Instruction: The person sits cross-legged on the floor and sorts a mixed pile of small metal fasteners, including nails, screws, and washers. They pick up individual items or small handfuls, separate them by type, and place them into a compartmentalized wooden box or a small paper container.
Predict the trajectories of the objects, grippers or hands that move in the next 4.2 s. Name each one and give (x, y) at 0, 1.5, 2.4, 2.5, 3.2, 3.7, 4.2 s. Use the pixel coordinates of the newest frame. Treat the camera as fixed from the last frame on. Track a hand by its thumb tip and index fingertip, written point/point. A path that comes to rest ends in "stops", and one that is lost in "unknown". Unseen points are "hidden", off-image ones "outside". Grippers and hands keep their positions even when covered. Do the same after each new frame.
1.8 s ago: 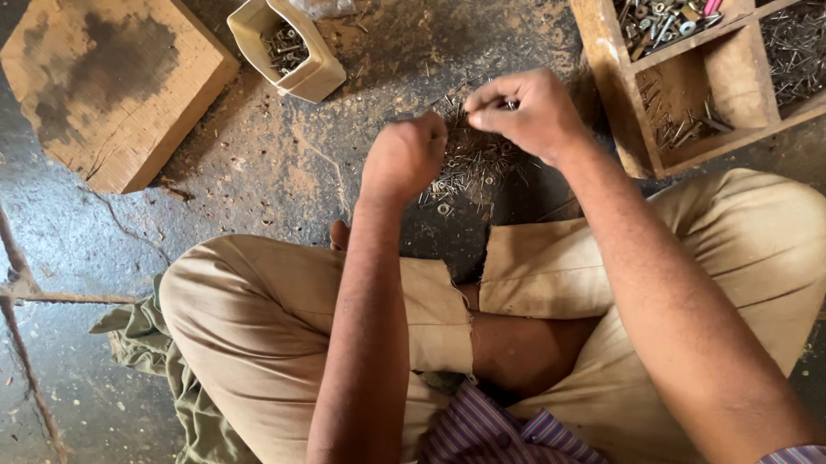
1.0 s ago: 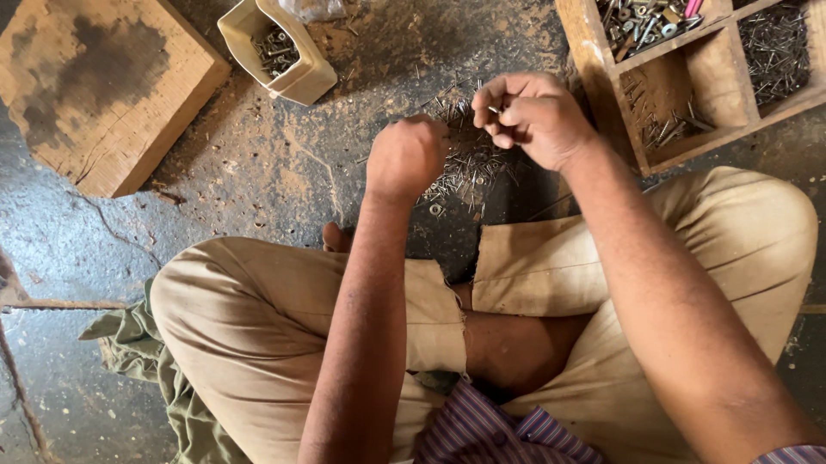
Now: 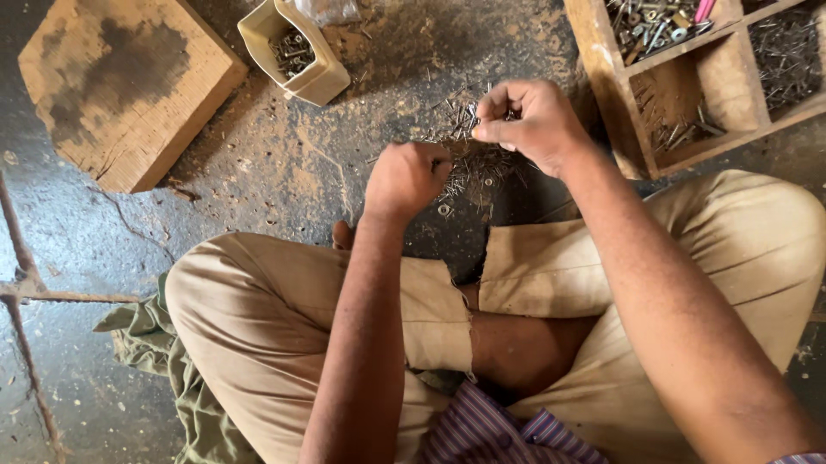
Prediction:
handful of small dark screws: hidden hidden (416, 175) (414, 177) (401, 189) (419, 187) hidden
left hand: (447, 161)/(447, 159) (455, 172)/(451, 170) (417, 145)/(424, 171) (441, 160)/(431, 183) (403, 163)/(406, 175) (431, 194)/(426, 181) (422, 173)/(417, 175)
right hand: (480, 133)/(485, 118) (541, 134)/(539, 132) (542, 126)/(543, 124) (543, 125)/(541, 124) (545, 123)/(547, 124) (548, 117)/(547, 119) (551, 115)/(548, 113)

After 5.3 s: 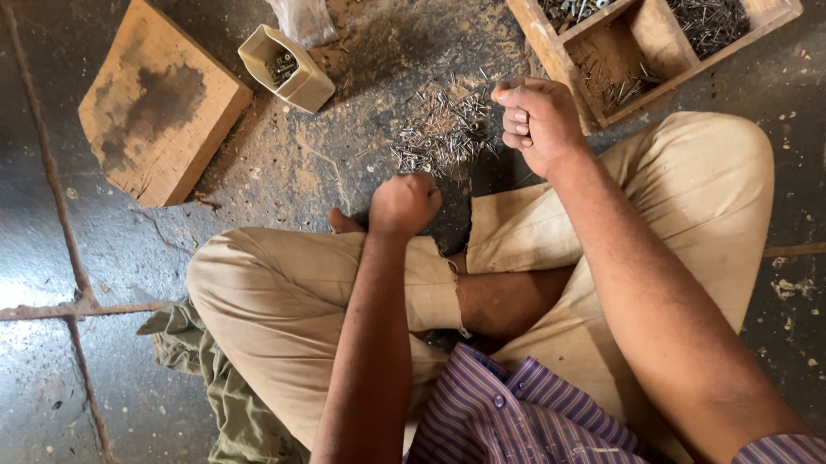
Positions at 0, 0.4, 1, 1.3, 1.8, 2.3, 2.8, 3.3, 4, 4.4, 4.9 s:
left hand: (436, 192)/(429, 191) (445, 191)/(434, 194) (380, 120)/(391, 132) (391, 145)/(395, 147) (389, 149)/(394, 150) (403, 155)/(407, 150) (395, 142)/(405, 138) (407, 143)/(405, 147) (409, 156)/(415, 157) (401, 144)/(402, 143) (401, 132)/(399, 131)

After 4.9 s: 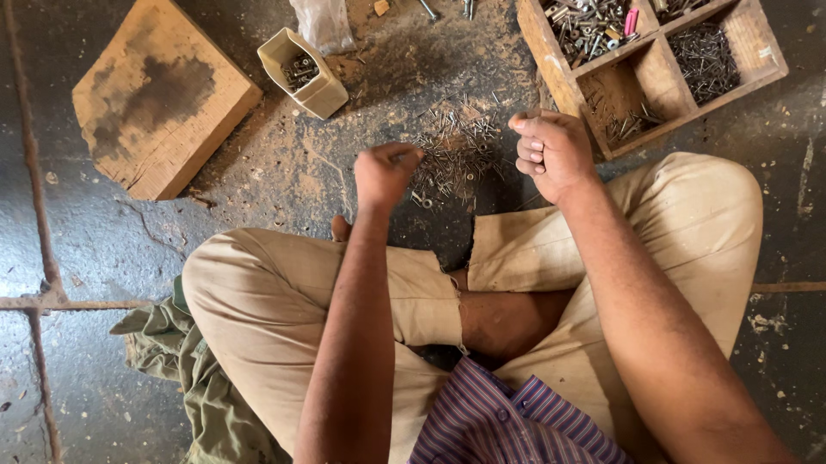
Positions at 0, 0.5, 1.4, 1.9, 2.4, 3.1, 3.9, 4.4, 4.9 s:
handful of small dark screws: hidden hidden (383, 163) (402, 162) hidden hidden hidden (396, 175) (482, 200)
left hand: (418, 146)/(415, 146) (403, 154)/(409, 155) (377, 134)/(385, 153) (404, 159)/(407, 149) (395, 160)/(398, 161) (396, 173)/(399, 163) (401, 174)/(393, 178) (379, 153)/(392, 162) (450, 176)/(480, 163)
right hand: (520, 126)/(517, 125) (521, 125)/(519, 125) (522, 125)/(519, 125) (520, 125)/(517, 126) (522, 128)/(519, 130) (521, 129)/(518, 128) (521, 130)/(517, 129) (537, 114)/(531, 123) (546, 146)/(489, 167)

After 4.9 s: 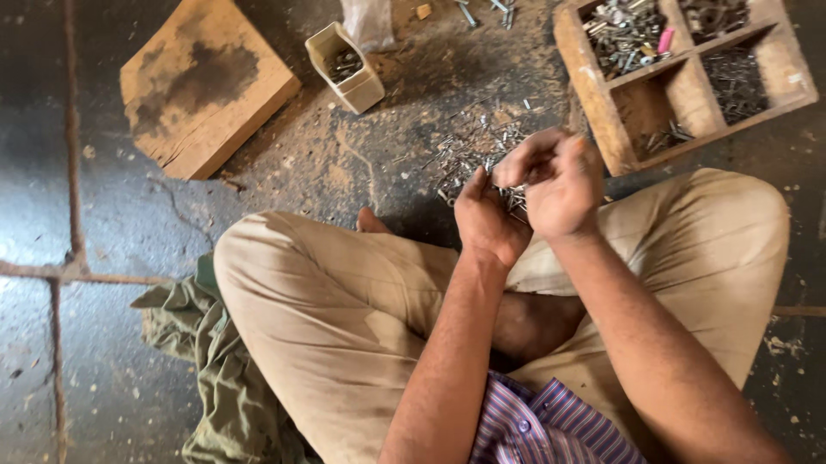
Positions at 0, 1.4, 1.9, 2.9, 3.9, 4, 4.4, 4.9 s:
handful of small dark screws: (506, 202) (336, 60) (348, 65) stops
left hand: (481, 174)/(512, 162) (271, 31)/(319, 21) (316, 28)/(302, 5) (434, 101)/(432, 94) (470, 166)/(470, 160) (477, 164)/(477, 156) (496, 143)/(497, 140) (501, 132)/(503, 133)
right hand: (586, 141)/(526, 161) (600, 130)/(593, 143) (605, 124)/(597, 139) (588, 126)/(585, 139) (534, 144)/(526, 121) (534, 141)/(533, 114) (531, 129)/(527, 101) (535, 118)/(524, 100)

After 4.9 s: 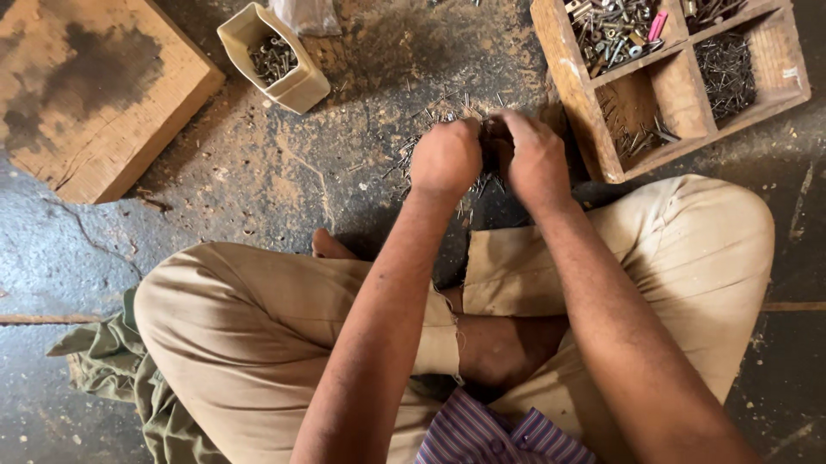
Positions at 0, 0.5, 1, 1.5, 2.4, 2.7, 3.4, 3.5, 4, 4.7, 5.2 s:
left hand: (470, 138)/(471, 137) (436, 129)/(440, 139) (432, 200)/(445, 202) (470, 182)/(468, 185) (467, 166)/(466, 165) (465, 160)/(464, 160) (448, 160)/(448, 154) (455, 165)/(453, 157) (408, 145)/(420, 165) (430, 182)/(436, 172) (436, 179)/(439, 171)
right hand: (510, 129)/(497, 107) (524, 133)/(515, 113) (488, 146)/(488, 133) (501, 145)/(496, 133) (521, 140)/(517, 120) (494, 148)/(483, 134) (496, 147)/(492, 138) (495, 145)/(492, 135) (477, 176)/(473, 158) (486, 179)/(471, 163) (475, 183)/(471, 165)

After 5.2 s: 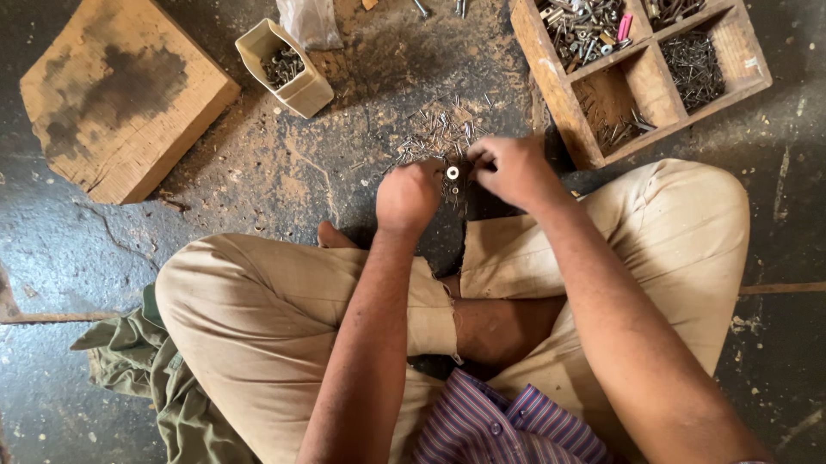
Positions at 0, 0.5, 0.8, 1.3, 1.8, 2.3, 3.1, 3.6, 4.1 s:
left hand: (438, 171)/(441, 164) (435, 176)/(431, 173) (394, 154)/(406, 160) (436, 167)/(438, 158) (422, 163)/(426, 153) (430, 161)/(433, 160) (424, 158)/(425, 156) (412, 149)/(424, 160) (425, 173)/(430, 169)
right hand: (474, 174)/(470, 157) (491, 172)/(471, 159) (483, 168)/(476, 157) (473, 155)/(460, 149) (464, 163)/(459, 150) (469, 162)/(463, 147) (461, 167)/(455, 159) (505, 136)/(490, 124) (535, 113)/(527, 110)

